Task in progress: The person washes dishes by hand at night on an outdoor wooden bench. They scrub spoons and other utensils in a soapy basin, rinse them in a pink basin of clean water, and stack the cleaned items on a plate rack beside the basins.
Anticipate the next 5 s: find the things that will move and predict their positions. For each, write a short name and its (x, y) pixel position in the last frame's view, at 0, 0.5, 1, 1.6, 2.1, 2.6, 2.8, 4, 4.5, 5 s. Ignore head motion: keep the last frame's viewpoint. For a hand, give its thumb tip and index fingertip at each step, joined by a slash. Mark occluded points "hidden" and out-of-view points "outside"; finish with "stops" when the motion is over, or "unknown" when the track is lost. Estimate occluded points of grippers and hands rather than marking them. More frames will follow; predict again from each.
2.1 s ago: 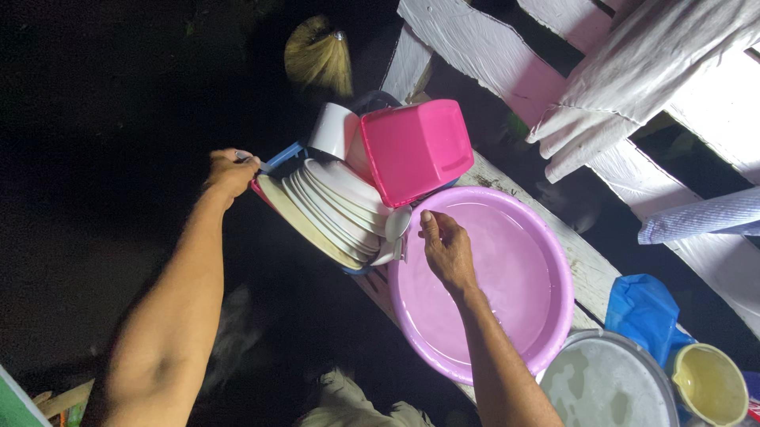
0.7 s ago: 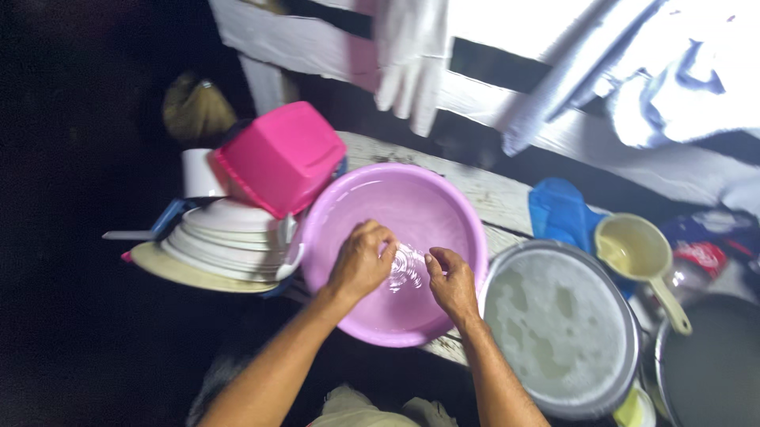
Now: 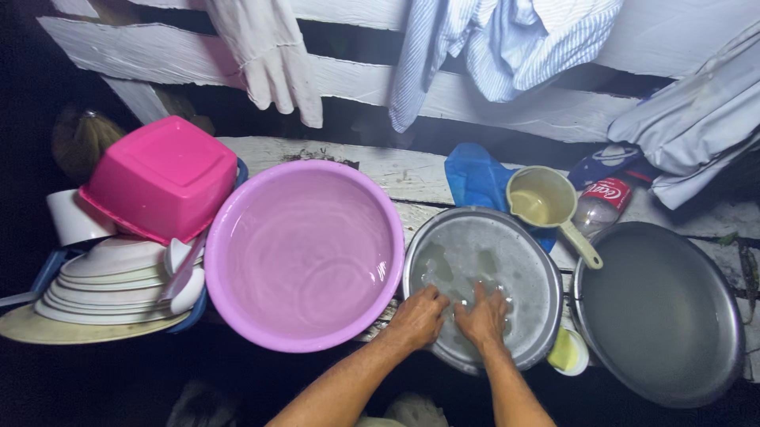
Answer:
metal spoon: hidden hidden hidden (496, 271) (500, 282) (542, 274) (585, 279) (671, 334) (673, 340) (660, 334)
left hand: (441, 318)/(447, 302) (437, 318)/(445, 311) (445, 314)/(450, 307) (476, 293)/(462, 278) (468, 269)/(465, 261) (532, 272)/(514, 254) (593, 299)/(578, 284) (654, 341)/(645, 341) (650, 347)/(647, 343) (646, 346)/(639, 340)
right hand: (456, 307)/(478, 281) (475, 313)/(486, 295) (492, 310)/(490, 300) (510, 307)/(510, 299) (519, 311)/(514, 302) (548, 311)/(537, 309) (584, 318)/(567, 312) (659, 324)/(662, 320) (662, 329)/(666, 323) (650, 331)/(653, 325)

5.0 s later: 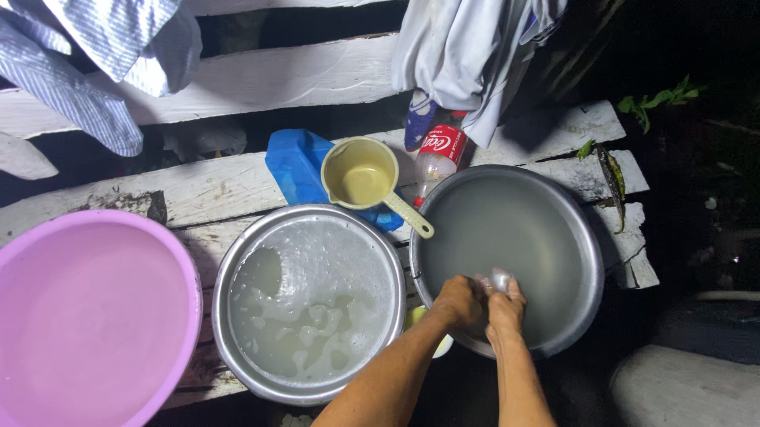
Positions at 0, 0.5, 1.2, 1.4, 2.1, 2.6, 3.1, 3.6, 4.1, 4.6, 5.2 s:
metal spoon: (496, 282) (496, 283) (495, 299) (510, 287) (505, 266) (506, 259) (507, 269) (510, 278) (517, 265) (498, 273) (502, 260)
left hand: (480, 302)/(478, 295) (482, 300)/(479, 293) (487, 302)/(480, 294) (472, 308)/(473, 289) (486, 288)/(488, 287) (484, 287)/(480, 282) (489, 295)/(482, 298) (489, 292)/(483, 290) (501, 276)/(484, 284) (460, 268)/(464, 263) (493, 272)/(490, 268)
right hand: (488, 281)/(493, 273) (489, 278)/(494, 272) (513, 275)/(507, 282) (504, 279)/(508, 278) (496, 270)/(494, 265) (489, 276)/(493, 260) (505, 266)/(495, 273) (509, 267)/(505, 270) (548, 238)/(535, 245) (505, 272)/(520, 263) (508, 256)/(507, 258)

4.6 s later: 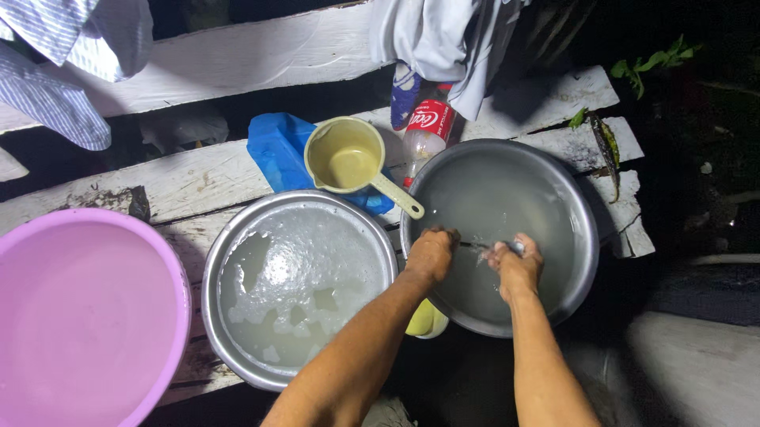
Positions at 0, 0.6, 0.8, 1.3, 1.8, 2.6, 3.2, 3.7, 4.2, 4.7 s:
metal spoon: (492, 247) (495, 233) (513, 216) (517, 235) (484, 260) (504, 246) (479, 217) (471, 229) (249, 243) (80, 292)
left hand: (453, 243)/(456, 239) (486, 245)/(482, 242) (499, 231)/(496, 240) (502, 254)/(503, 276) (470, 257)/(454, 247) (499, 267)/(498, 290) (462, 255)/(467, 284) (400, 283)/(393, 272) (159, 293)/(170, 286) (22, 319)/(50, 338)
right hand: (498, 245)/(514, 235) (501, 228)/(500, 231) (515, 209)/(507, 214) (566, 193)/(553, 199) (499, 251)/(494, 245) (529, 200)/(508, 222) (481, 228)/(472, 225) (469, 243)/(466, 240) (246, 262)/(256, 236) (81, 306)/(94, 298)

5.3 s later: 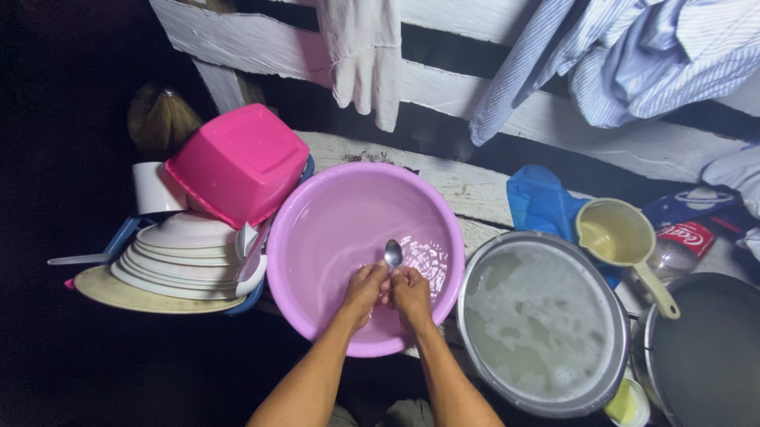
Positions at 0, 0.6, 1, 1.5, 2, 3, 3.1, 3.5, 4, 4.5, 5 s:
metal spoon: (392, 260) (355, 262) (353, 264) (356, 269) (359, 259) (363, 253) (356, 257) (369, 255) (364, 254) (363, 249) (360, 257)
left hand: (384, 264)/(390, 272) (360, 260)/(360, 254) (357, 260)/(357, 249) (344, 249)/(358, 261) (360, 257)/(371, 273) (365, 260)/(372, 275) (359, 258)/(366, 278) (375, 272)/(382, 262) (365, 237)/(373, 242) (367, 245)/(370, 236) (362, 259)/(372, 262)
right hand: (395, 272)/(391, 271) (367, 283)/(357, 274) (363, 282)/(358, 295) (360, 281)/(357, 294) (367, 291)/(362, 290) (367, 283)/(364, 287) (361, 288)/(359, 293) (371, 282)/(366, 274) (365, 276)/(361, 280) (365, 278)/(361, 284) (366, 292)/(360, 293)

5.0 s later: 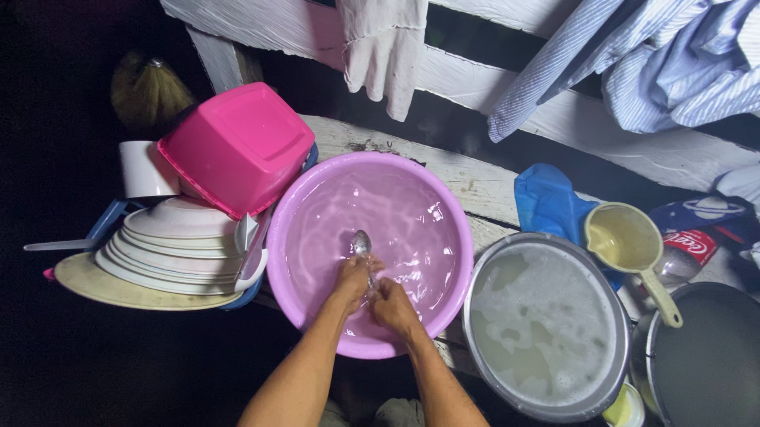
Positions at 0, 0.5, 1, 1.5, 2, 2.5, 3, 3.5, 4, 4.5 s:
metal spoon: (365, 254) (356, 249) (376, 254) (416, 274) (396, 274) (409, 272) (407, 271) (398, 269) (405, 271) (393, 269)
left hand: (366, 256)/(376, 259) (362, 258)/(369, 257) (374, 257)/(382, 267) (389, 298)/(390, 316) (391, 282)/(395, 297) (396, 294)/(398, 312) (382, 285)/(379, 296) (394, 269)/(397, 279) (381, 300)/(384, 313) (385, 288)/(388, 295)
right hand: (370, 292)/(364, 293) (370, 292)/(363, 294) (388, 266)/(388, 259) (423, 257)/(410, 264) (403, 264)/(392, 279) (416, 258)/(406, 266) (409, 262)/(405, 267) (402, 267)/(394, 268) (413, 257)/(409, 260) (385, 271)/(387, 263)

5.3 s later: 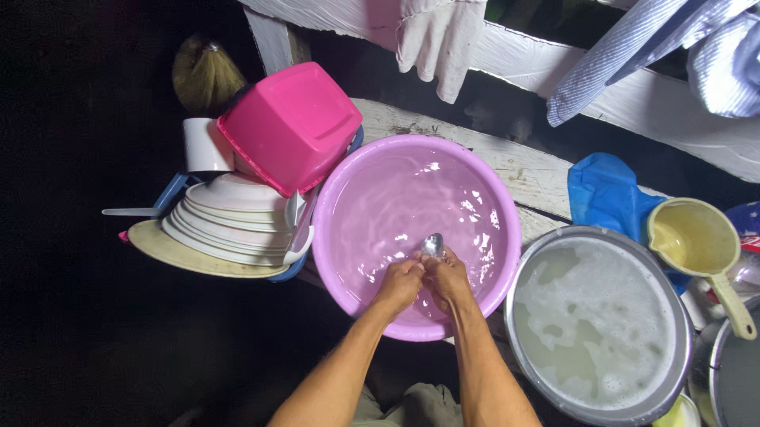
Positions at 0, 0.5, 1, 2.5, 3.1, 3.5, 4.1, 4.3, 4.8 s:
metal spoon: (430, 250) (438, 256) (431, 249) (405, 245) (394, 233) (407, 236) (380, 208) (329, 194) (194, 171)
left hand: (422, 266)/(429, 275) (432, 269)/(430, 287) (424, 264)/(423, 266) (415, 254)/(412, 249) (408, 246)/(408, 243) (410, 230)/(407, 240) (358, 192)/(363, 194) (307, 176)/(318, 179) (158, 159)/(175, 161)
right hand: (427, 261)/(427, 249) (452, 236)/(440, 259) (431, 258)/(426, 264) (418, 261)/(419, 255) (416, 251)/(413, 270) (412, 256)/(410, 266) (420, 243)/(413, 250) (401, 238)/(400, 245) (355, 220)/(358, 222)

